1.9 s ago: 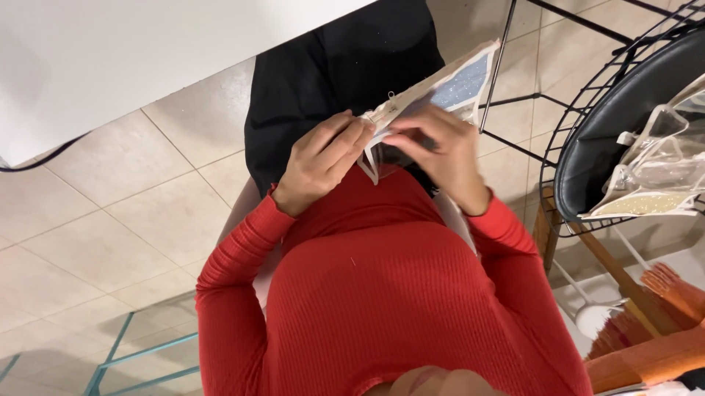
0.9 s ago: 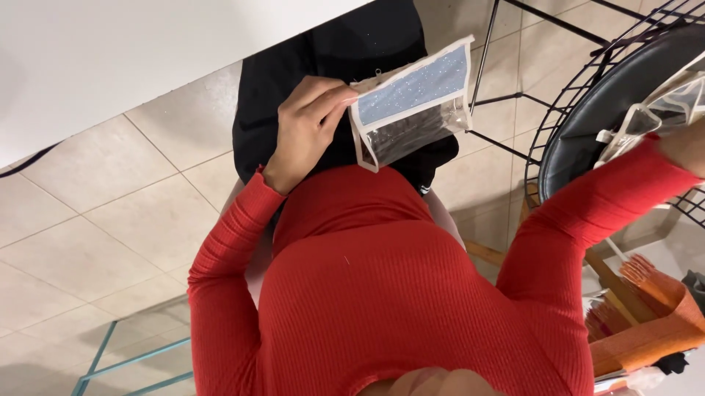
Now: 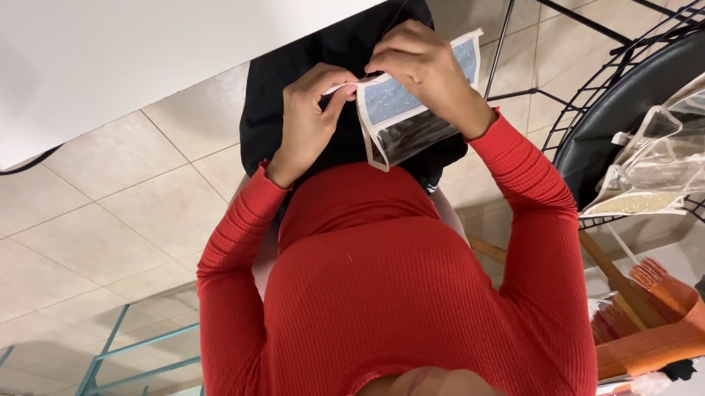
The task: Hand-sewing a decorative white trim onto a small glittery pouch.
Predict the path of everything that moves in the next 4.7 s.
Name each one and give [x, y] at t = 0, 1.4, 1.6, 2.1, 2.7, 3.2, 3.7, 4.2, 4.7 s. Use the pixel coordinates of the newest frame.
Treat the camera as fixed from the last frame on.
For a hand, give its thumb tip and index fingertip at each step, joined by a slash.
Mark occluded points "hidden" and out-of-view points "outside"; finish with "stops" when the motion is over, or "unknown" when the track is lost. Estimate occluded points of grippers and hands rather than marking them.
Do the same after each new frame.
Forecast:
left hand: [354, 88]/[357, 85] [365, 96]/[366, 91] [364, 94]/[365, 90] [362, 91]/[362, 88] [353, 82]/[351, 78] [346, 71]/[342, 69] [348, 71]/[345, 65] [339, 74]/[337, 65] [342, 77]/[341, 69]
right hand: [375, 67]/[370, 69] [380, 75]/[379, 79] [381, 76]/[380, 81] [377, 71]/[377, 76] [360, 110]/[355, 103] outside [439, 79]/[447, 47] [352, 73]/[358, 68] [352, 71]/[360, 68]

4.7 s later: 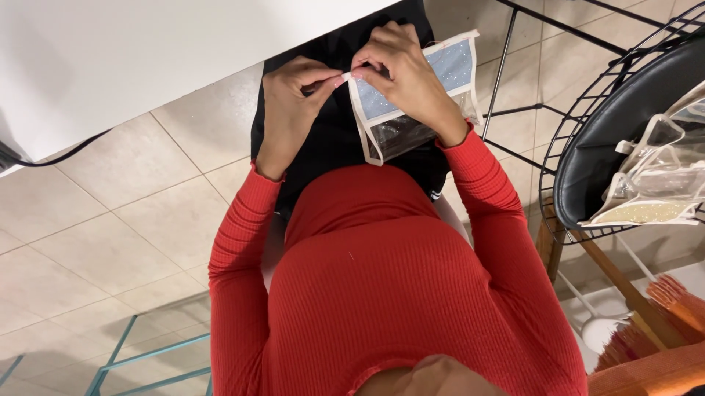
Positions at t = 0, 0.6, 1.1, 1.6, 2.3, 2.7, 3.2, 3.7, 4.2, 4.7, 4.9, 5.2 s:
sewing needle with pink thread: hidden hidden [358, 90] [357, 91] [353, 87] [359, 61] hidden hidden hidden [335, 58] [336, 65] [335, 67]
left hand: [340, 80]/[340, 72] [339, 79]/[338, 78] [341, 84]/[339, 80] [340, 84]/[338, 82] [346, 91]/[343, 89] [344, 88]/[343, 84] [335, 89]/[335, 86] [336, 90]/[337, 86] [330, 79]/[328, 76] stops
right hand: [351, 74]/[358, 72] [372, 83]/[351, 65] [363, 97]/[363, 96] [365, 98]/[362, 98] [366, 102]/[361, 101] [357, 66]/[361, 64] [481, 15]/[473, 7] outside/[698, 10] [418, 55]/[424, 50] [356, 46]/[344, 50] [343, 54]/[341, 57] [342, 56]/[340, 57]

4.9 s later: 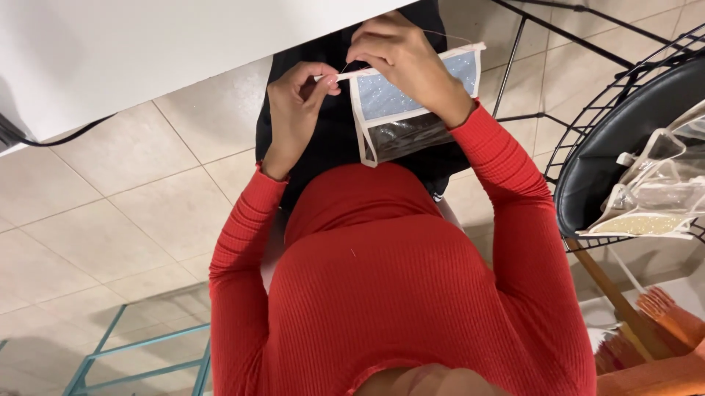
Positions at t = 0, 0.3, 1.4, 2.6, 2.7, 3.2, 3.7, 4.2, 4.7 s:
sewing needle with pink thread: [345, 67] [344, 69] [342, 77] [321, 80] hidden hidden hidden [342, 86] [341, 85]
right hand: [352, 57]/[351, 60] [352, 59]/[350, 60] [354, 60]/[353, 66] [337, 85]/[328, 84] [338, 88]/[335, 92] [640, 133]/[667, 123] unknown

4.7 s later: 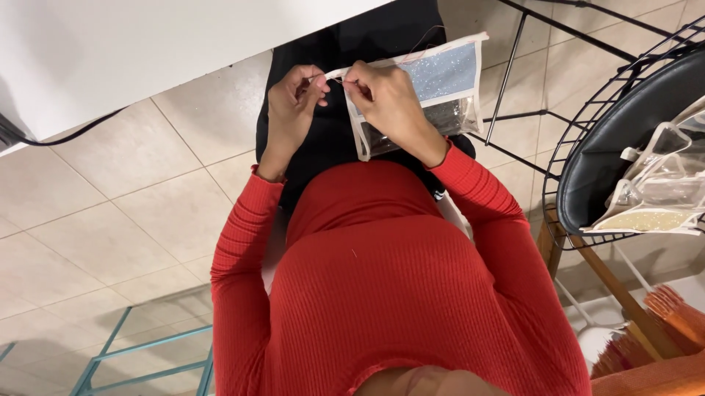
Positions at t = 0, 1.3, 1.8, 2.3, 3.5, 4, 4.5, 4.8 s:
sewing needle with pink thread: [339, 81] hidden hidden hidden [319, 66] [308, 78] [314, 75] [318, 73]
left hand: [324, 80]/[326, 76] [332, 78]/[333, 76] [329, 78]/[330, 76] [324, 77]/[320, 70] [318, 77]/[322, 72] [316, 79]/[318, 69] [310, 75]/[307, 71] [307, 70]/[306, 62]

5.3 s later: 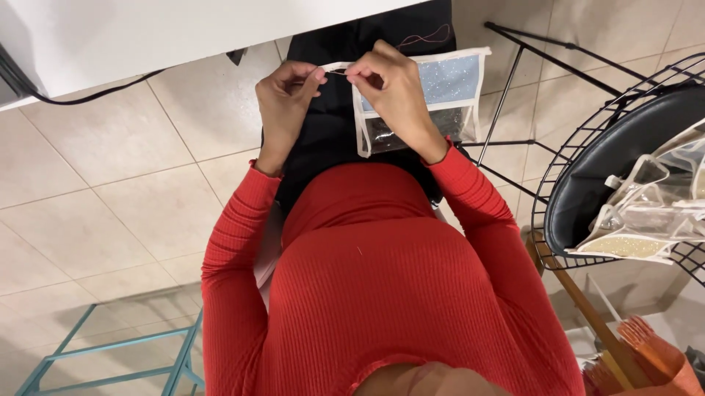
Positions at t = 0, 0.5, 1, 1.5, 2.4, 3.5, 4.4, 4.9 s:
clear pouch with blue glitter panel and white trim: [421, 105] [419, 102] [420, 101] [419, 103] [422, 109] [420, 135] stops
sewing needle with pink thread: [339, 74] [335, 74] [344, 45] hidden hidden hidden hidden [371, 99]
left hand: [323, 74]/[320, 71] [324, 77]/[321, 76] [325, 76]/[325, 70] [323, 73]/[324, 69] [321, 71]/[319, 63] [328, 54]/[318, 48] [331, 56]/[326, 50] [370, 102]/[356, 95]
right hand: [351, 76]/[349, 76] [349, 80]/[348, 84] [343, 49]/[346, 45] [337, 37]/[338, 32] outside unknown

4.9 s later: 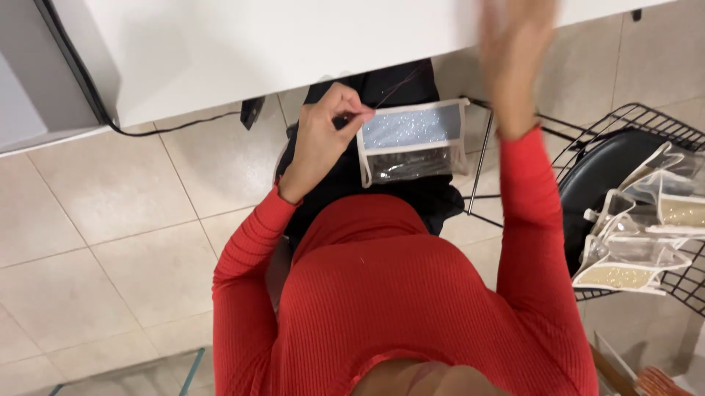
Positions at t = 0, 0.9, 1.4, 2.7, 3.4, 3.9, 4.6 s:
clear pouch with blue glitter panel and white trim: [413, 143] [413, 143] [413, 143] [413, 143] [413, 143] [413, 143] [433, 160]
sewing needle with pink thread: [372, 111] [380, 137] [382, 136] [413, 124] [541, 101] [573, 175] hidden
left hand: [371, 115]/[360, 108] [375, 144]/[378, 137] [377, 143]/[379, 139] [392, 149]/[377, 169] [236, 130]/[228, 157] [335, 150]/[338, 143] [410, 151]/[411, 154]

